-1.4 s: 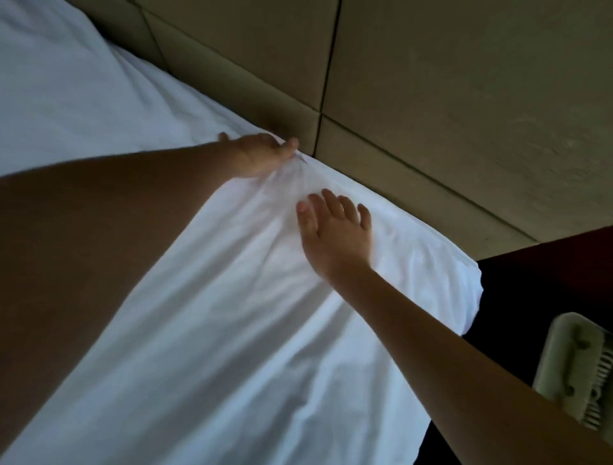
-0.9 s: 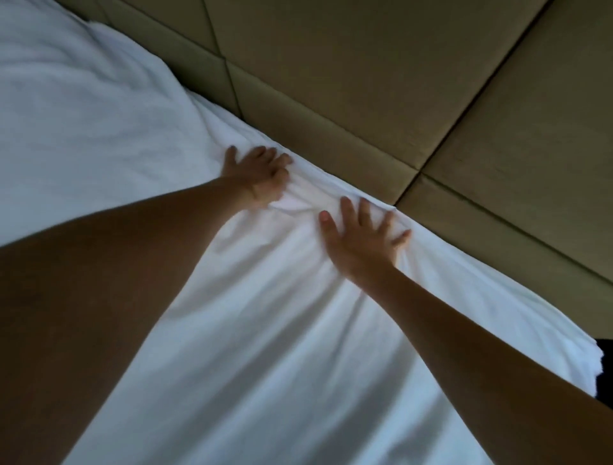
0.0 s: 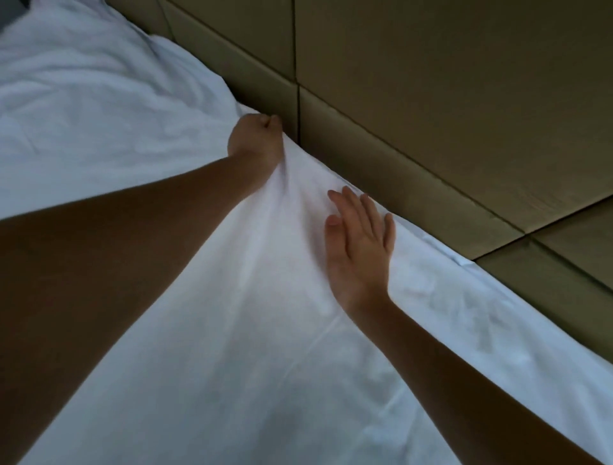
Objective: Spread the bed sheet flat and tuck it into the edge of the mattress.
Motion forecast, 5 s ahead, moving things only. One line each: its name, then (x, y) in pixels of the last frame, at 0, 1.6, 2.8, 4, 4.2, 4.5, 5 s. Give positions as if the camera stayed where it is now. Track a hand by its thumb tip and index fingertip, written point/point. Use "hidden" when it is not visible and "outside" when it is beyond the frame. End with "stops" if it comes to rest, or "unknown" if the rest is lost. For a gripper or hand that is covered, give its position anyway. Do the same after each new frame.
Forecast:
white bed sheet: (239, 278) (233, 249) (209, 212) (209, 214) (213, 227) (168, 171) (114, 323)
left hand: (271, 114)/(276, 138) (251, 99)/(249, 103) (221, 91)/(213, 89) (265, 126)/(272, 137) (292, 147)/(294, 150) (289, 148)/(290, 147) (413, 343)/(408, 297)
right hand: (333, 211)/(326, 187) (306, 199)/(309, 176) (309, 205)/(313, 182) (302, 205)/(311, 176) (303, 205)/(312, 178) (303, 205)/(311, 181) (352, 195)/(343, 194)

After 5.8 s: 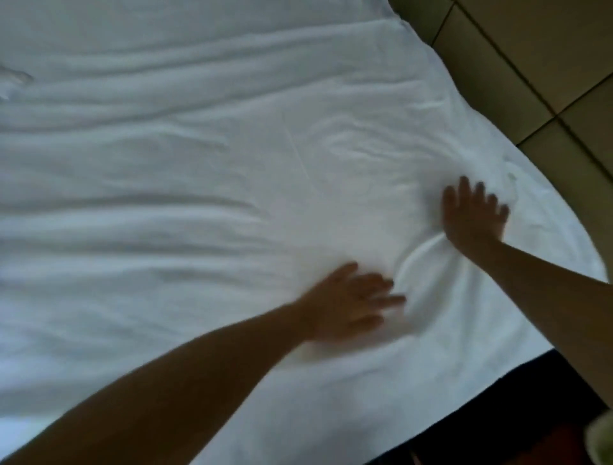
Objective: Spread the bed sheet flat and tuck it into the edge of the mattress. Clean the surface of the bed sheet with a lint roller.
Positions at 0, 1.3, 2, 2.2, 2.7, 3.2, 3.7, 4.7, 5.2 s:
white bed sheet: (249, 201) (215, 244) (67, 248) stops
left hand: (379, 309)/(375, 301) (138, 437)/(166, 392) outside outside unknown
right hand: (447, 191)/(462, 179) (184, 388)/(211, 334) outside outside unknown

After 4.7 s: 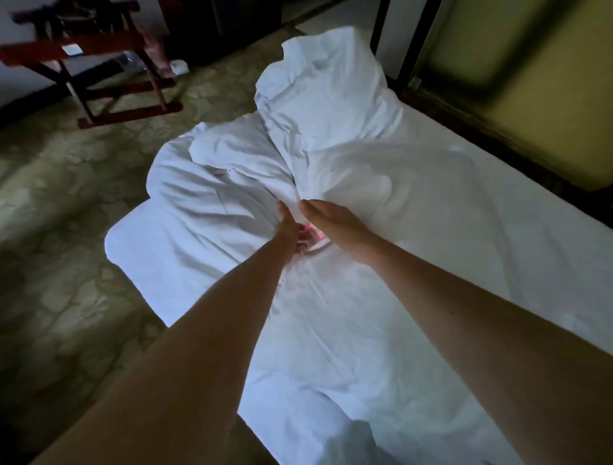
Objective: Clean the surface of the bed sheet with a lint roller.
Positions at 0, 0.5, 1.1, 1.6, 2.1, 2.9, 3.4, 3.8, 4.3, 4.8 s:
pink lint roller: (312, 234) (302, 230) (309, 226) (286, 216) (310, 232) outside outside outside outside outside
left hand: (280, 200)/(313, 227) (308, 232)/(320, 236) (316, 219)/(328, 237) (294, 203)/(304, 223) (324, 215)/(337, 257) outside outside outside outside outside
right hand: (300, 201)/(294, 210) (318, 234)/(316, 229) (326, 239)/(332, 223) (330, 210)/(321, 240) (395, 225)/(366, 241) outside outside outside outside outside

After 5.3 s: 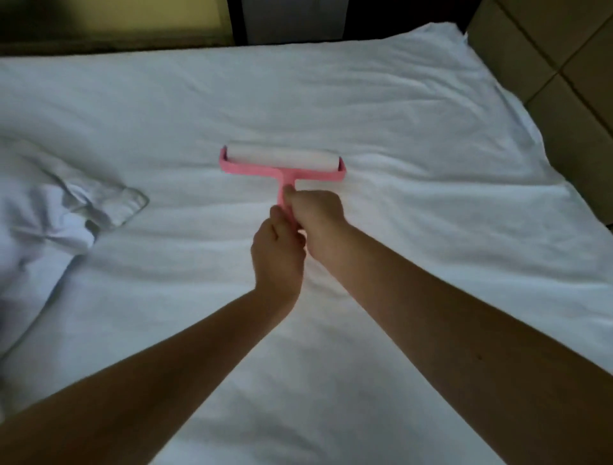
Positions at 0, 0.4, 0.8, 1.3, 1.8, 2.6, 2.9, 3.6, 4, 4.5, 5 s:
pink lint roller: (284, 173) (275, 159) (281, 132) (276, 160) (245, 334) outside outside outside (317, 463) (338, 227) (345, 134)
left hand: (272, 208)/(303, 233) (263, 178)/(289, 200) (271, 146)/(288, 178) (267, 177)/(284, 209) (231, 354)/(255, 404) outside unknown
right hand: (285, 187)/(286, 209) (264, 171)/(265, 191) (274, 142)/(278, 166) (270, 172)/(273, 199) (234, 347)/(237, 383) outside unknown

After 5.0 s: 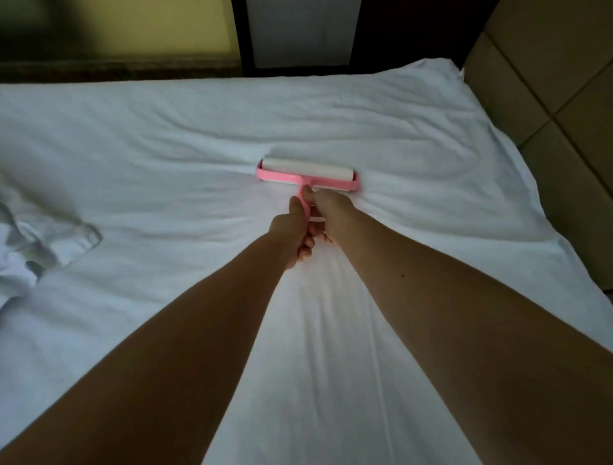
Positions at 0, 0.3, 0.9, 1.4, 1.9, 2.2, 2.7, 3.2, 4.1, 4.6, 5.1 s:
pink lint roller: (306, 180) (316, 137) (333, 168) (395, 193) (507, 186) (454, 295) (587, 301) (468, 442) outside outside outside
left hand: (298, 191)/(316, 224) (303, 150)/(322, 174) (304, 168)/(305, 191) (363, 186)/(356, 209) (485, 179)/(491, 202) (422, 274)/(405, 301) (554, 294)/(553, 330) (451, 399)/outside (559, 452)/outside outside outside
right hand: (300, 187)/(302, 216) (340, 194)/(340, 191) (430, 224)/(429, 200) (458, 255)/(457, 218) (530, 291)/(528, 250) (551, 298)/(572, 264) (562, 409)/(610, 324) (406, 464)/(421, 379) outside outside/(480, 441) outside

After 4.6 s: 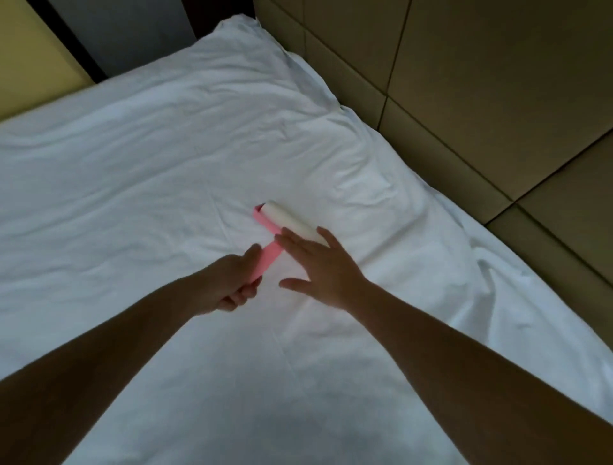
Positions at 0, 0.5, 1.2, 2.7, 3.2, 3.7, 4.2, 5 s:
pink lint roller: (283, 238) (371, 158) (280, 239) (301, 136) (297, 165) (317, 175) (252, 338) outside
left hand: (261, 242)/(257, 281) (354, 162)/(358, 192) (257, 262)/(269, 303) (283, 150)/(295, 174) (275, 174)/(281, 203) (308, 186)/(326, 209) (226, 353)/(242, 400) outside
right hand: (279, 280)/(277, 235) (384, 192)/(370, 149) (286, 260)/(279, 247) (293, 134)/(296, 138) (292, 150)/(302, 170) (325, 178)/(318, 150) (271, 334)/(256, 296) outside

